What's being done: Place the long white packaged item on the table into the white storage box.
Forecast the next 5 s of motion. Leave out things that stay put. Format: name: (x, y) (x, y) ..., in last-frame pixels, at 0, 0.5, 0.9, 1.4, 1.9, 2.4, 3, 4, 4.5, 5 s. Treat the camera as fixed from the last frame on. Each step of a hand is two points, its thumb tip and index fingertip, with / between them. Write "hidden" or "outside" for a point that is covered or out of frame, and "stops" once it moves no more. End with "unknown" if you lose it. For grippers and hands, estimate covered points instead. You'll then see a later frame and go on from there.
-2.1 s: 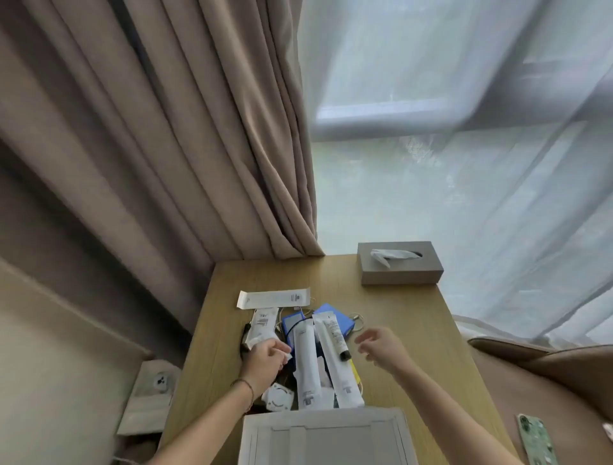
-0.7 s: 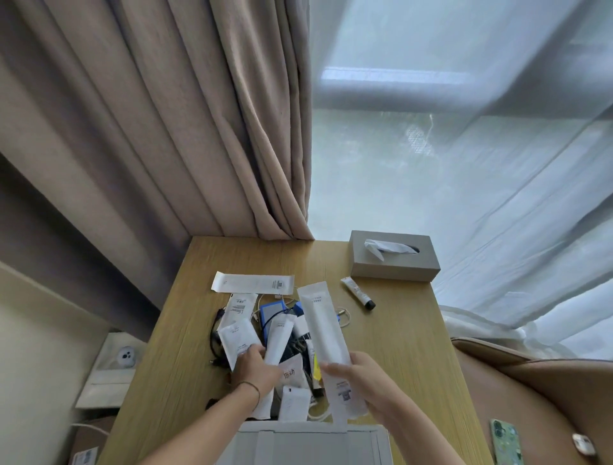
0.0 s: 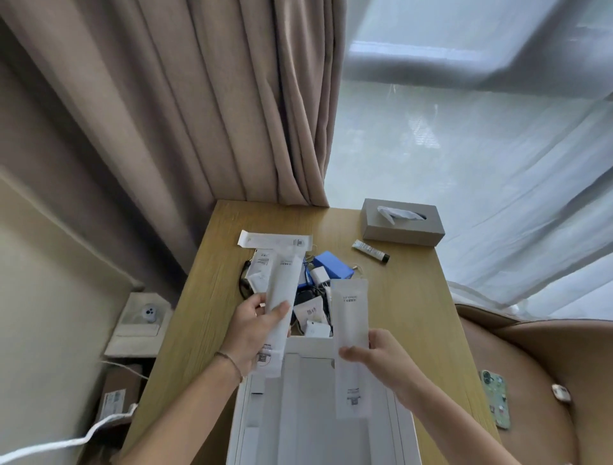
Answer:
long white packet: (351, 347) (321, 404) (314, 411) (312, 422) stops
long white packet: (279, 312) (258, 339) (258, 359) (300, 417) (330, 427) (335, 422) stops
long white packet: (275, 241) (275, 241) (275, 241) (275, 241) (275, 241) (275, 241) (275, 241) (267, 238) (273, 235) (292, 239)
small white square packet: (257, 279) (257, 279) (257, 279) (257, 279) (257, 279) (257, 279) (257, 279) (266, 280) (267, 282) (273, 287)
left hand: (288, 305)/(283, 300) (262, 336)/(260, 332) (260, 357)/(260, 350) (300, 415)/(304, 398) (336, 420)/(334, 407) (335, 420)/(328, 408) (318, 378)/(321, 367) (248, 280)/(252, 274) (255, 286)/(254, 267) (275, 296)/(265, 264)
right hand: (339, 351)/(337, 349) (315, 405)/(314, 393) (309, 411)/(311, 406) (337, 389)/(342, 406) (369, 378)/(360, 380) (367, 379)/(358, 382) (347, 340)/(337, 340) (283, 240)/(279, 230) (290, 237)/(287, 237) (294, 244)/(294, 239)

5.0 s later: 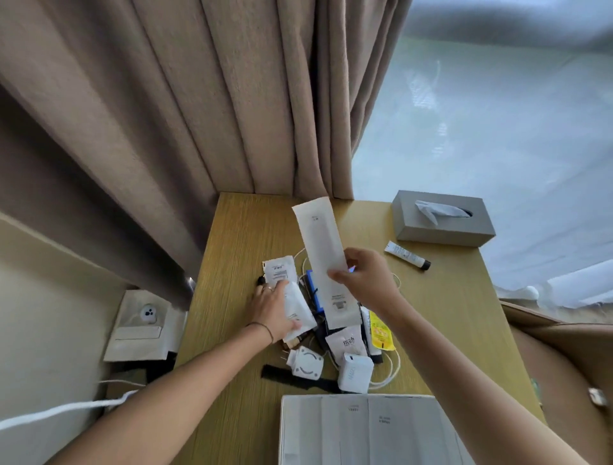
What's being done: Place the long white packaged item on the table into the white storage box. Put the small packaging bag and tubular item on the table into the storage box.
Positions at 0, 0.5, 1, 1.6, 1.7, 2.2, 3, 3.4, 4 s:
long white packet: (327, 263) (396, 360) outside outside stops
small white square packet: (298, 311) (308, 311) (324, 385) (350, 446) (351, 452) outside outside stops
snack packet with orange cup picture: (347, 343) (347, 343) (347, 343) (347, 343) (347, 343) (347, 343) (347, 343) (339, 341) (344, 326)
left hand: (302, 322)/(286, 281) (308, 322)/(294, 300) (338, 412)/(328, 399) outside/(358, 458) outside/(364, 457) outside (383, 439)/(391, 422) (324, 353)/(334, 344) (275, 308)/(284, 304)
right hand: (331, 270)/(329, 263) (402, 359)/(393, 349) outside outside outside outside (397, 369)/(396, 373) (342, 354)/(355, 315) (342, 326)/(352, 302)

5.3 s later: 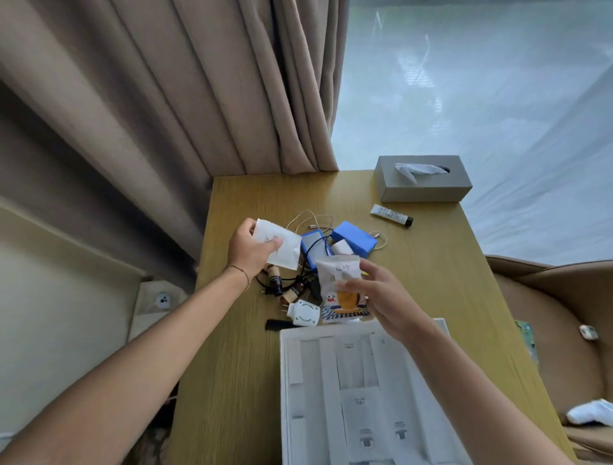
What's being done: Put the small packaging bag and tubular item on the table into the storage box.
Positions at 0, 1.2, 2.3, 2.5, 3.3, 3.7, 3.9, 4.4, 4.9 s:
white sachet with printed text: (278, 244) (347, 389) (400, 423) stops
snack packet with orange cup picture: (341, 288) (369, 364) (358, 362) stops
yellow sachet: (376, 279) (376, 279) (376, 279) (376, 279) (377, 278) (371, 277) (382, 273) (421, 267) (422, 276)
white tube with black cap: (362, 281) (362, 281) (362, 281) (362, 281) (362, 281) (362, 281) (362, 281) (367, 293) (369, 289)
left hand: (279, 242)/(265, 238) (341, 395)/(348, 384) (404, 433)/(385, 434) (405, 411)/(386, 431) (368, 290)/(369, 294) (358, 287)/(360, 288) (364, 279)/(367, 278) (360, 281)/(366, 279) (354, 279)/(362, 275)
right hand: (337, 289)/(334, 262) (365, 356)/(379, 372) (405, 348)/(392, 335) (407, 341)/(394, 334) (395, 283)/(380, 268) (381, 284)/(370, 265) (381, 277)/(383, 274) (421, 257)/(422, 265) (432, 267)/(428, 275)

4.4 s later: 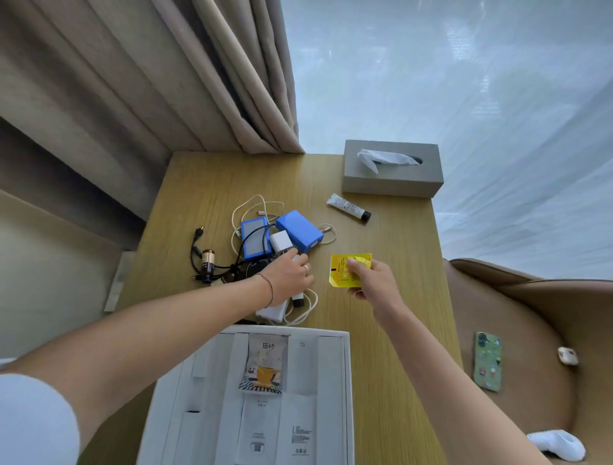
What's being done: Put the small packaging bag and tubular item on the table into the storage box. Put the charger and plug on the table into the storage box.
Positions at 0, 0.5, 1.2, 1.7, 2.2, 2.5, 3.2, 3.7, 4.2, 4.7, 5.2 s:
yellow sachet: (350, 270) (346, 282) (289, 371) (297, 360) (290, 372) stops
white tube with black cap: (297, 290) (295, 287) (256, 306) (255, 373) (256, 402) (257, 416) (253, 425) stops
large white charger block: (273, 312) (273, 312) (273, 312) (273, 312) (273, 312) (273, 312) (273, 312) (273, 312) (271, 310) (266, 285) (261, 293)
left hand: (288, 278)/(297, 276) (276, 276)/(288, 272) (254, 332)/(239, 323) (250, 410)/(241, 386) (245, 437)/(247, 415) (247, 440)/(257, 402) (240, 375)/(252, 360) (217, 291)/(228, 281) (203, 286)/(213, 281) (221, 304)/(237, 288) (222, 308)/(240, 295)
right hand: (349, 260)/(346, 269) (355, 272)/(347, 281) (307, 378)/(296, 375) (299, 377)/(301, 360) (299, 380)/(296, 378) (292, 378)/(286, 365) (279, 333)/(274, 326) (273, 287)/(274, 293) (263, 297)/(283, 282) (251, 272)/(273, 267) (251, 280)/(254, 277)

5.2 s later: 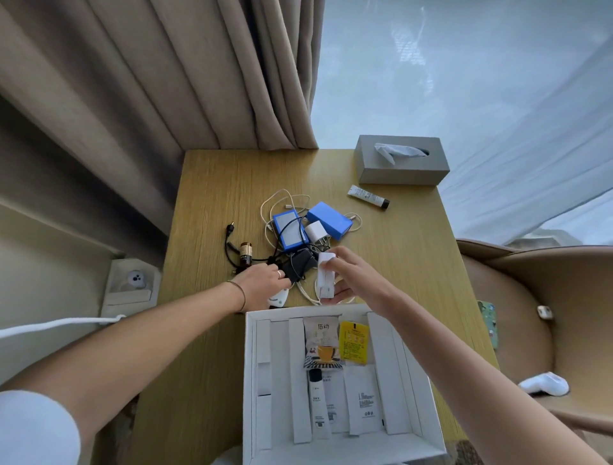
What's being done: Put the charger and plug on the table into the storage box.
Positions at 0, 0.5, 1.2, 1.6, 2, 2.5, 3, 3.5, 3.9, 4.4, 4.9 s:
large white charger block: (326, 275) (332, 312) (338, 394) (340, 399) (346, 400) stops
white plug adapter: (278, 296) (271, 264) (310, 334) (302, 363) (283, 415) (282, 419) (282, 404) stops
small brown bottle: (263, 274) (263, 274) (263, 274) (263, 274) (263, 274) (263, 274) (263, 274) (263, 274) (255, 276) (261, 263) (266, 293)
left hand: (272, 298)/(286, 284) (279, 280)/(279, 251) (330, 348)/(322, 321) (317, 380)/(303, 360) (292, 419)/(292, 401) (277, 402)/(297, 386) (276, 316)/(286, 308) (234, 282)/(240, 269) (225, 281)/(230, 266) (240, 257)/(242, 247) (251, 255)/(247, 239)
right hand: (321, 263)/(319, 261) (323, 301)/(320, 312) (325, 397)/(342, 372) (324, 402)/(345, 376) (341, 370)/(348, 362) (346, 362)/(342, 364) (312, 307)/(308, 305) (272, 269)/(265, 263) (257, 267)/(252, 259) (256, 259)/(259, 258) (261, 292)/(263, 288)

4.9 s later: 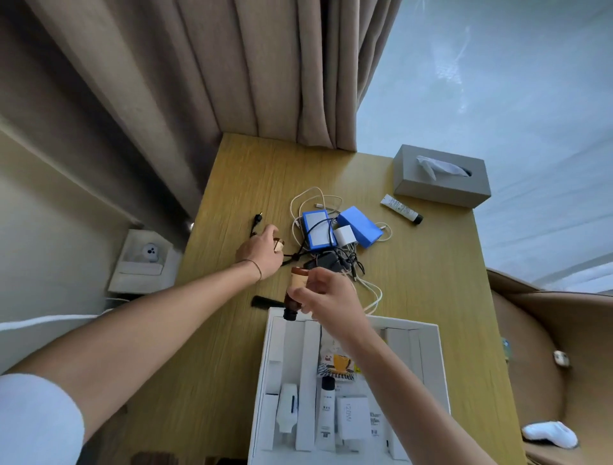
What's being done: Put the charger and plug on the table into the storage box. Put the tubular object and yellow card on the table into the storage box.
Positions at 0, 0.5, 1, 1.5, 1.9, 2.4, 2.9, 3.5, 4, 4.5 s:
small brown bottle: (295, 291) (299, 357) (290, 365) (297, 380) stops
small brown bottle: (277, 246) (266, 278) (250, 313) (299, 339) (306, 334) (302, 346) (294, 352) stops
small white cube charger: (345, 236) (345, 236) (345, 236) (345, 236) (345, 236) (345, 236) (345, 236) (345, 236) (352, 238) (350, 223)
left hand: (278, 249)/(275, 231) (273, 273)/(273, 265) (257, 312)/(257, 296) (309, 348)/(309, 332) (311, 352)/(310, 338) (307, 352)/(304, 346) (362, 306)/(355, 298) (354, 242)/(360, 230) (362, 242)/(356, 214) (361, 214)/(361, 209)
right hand: (291, 290)/(293, 286) (296, 354)/(301, 336) (293, 356)/(290, 352) (312, 355)/(305, 328) (342, 361)/(328, 345) (344, 363)/(332, 341) (389, 303)/(375, 296) (414, 249)/(402, 241) (424, 236)/(414, 233) (412, 209)/(409, 199)

